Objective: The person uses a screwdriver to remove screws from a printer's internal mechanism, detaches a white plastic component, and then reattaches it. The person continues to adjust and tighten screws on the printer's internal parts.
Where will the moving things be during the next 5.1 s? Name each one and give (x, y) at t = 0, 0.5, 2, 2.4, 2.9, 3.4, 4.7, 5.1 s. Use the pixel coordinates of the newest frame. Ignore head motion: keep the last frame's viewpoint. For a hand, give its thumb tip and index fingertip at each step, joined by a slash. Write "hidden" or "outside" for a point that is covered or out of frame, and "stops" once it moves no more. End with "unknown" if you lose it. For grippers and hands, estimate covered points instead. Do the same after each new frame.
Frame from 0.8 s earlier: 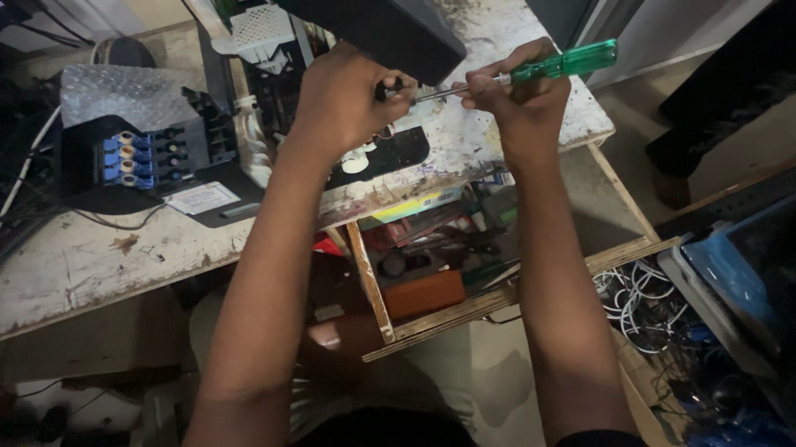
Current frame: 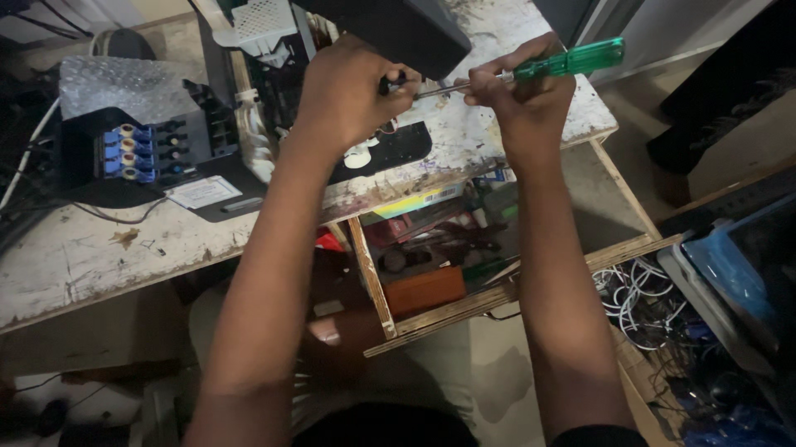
green-handled screwdriver: (542, 68) (540, 69) (532, 75) (532, 73) (532, 71) (504, 80) (535, 73) (527, 76)
left hand: (405, 93)/(397, 81) (404, 95)/(400, 83) (410, 100)/(407, 79) (406, 89)/(411, 78) (409, 92)/(413, 78) (409, 98)/(411, 82) stops
right hand: (480, 73)/(511, 59) (481, 72)/(509, 62) (471, 78)/(503, 69) (474, 75)/(505, 66) (472, 76)/(499, 66) (445, 86)/(463, 77) (471, 74)/(490, 68) (464, 77)/(480, 73)

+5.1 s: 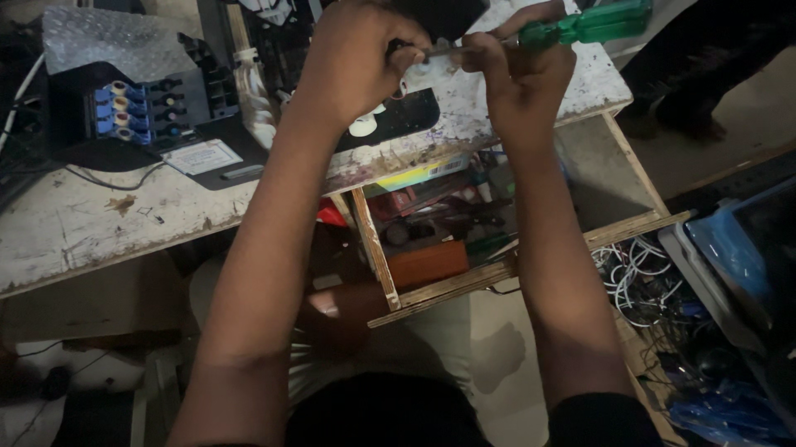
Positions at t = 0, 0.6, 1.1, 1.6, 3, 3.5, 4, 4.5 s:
green-handled screwdriver: (550, 34) (557, 16) (552, 15) (580, 13) (535, 60) stops
black ink-tank printer with open lid: (279, 45) (279, 45) (279, 45) (279, 45) (283, 19) (291, 16) (310, 14) (313, 30)
left hand: (423, 54)/(425, 44) (407, 39)/(421, 29) (386, 49)/(409, 36) (394, 63)/(431, 38) (242, 164)/(203, 131) (324, 188)/(285, 161) (394, 225)/(345, 174) (383, 211)/(378, 173)
right hand: (480, 36)/(497, 31) (498, 20)/(515, 19) (491, 21)/(513, 18) (532, 9)/(551, 1) (278, 199)/(299, 167) (299, 220)/(352, 126) (425, 205)/(445, 110) (520, 150)/(501, 93)

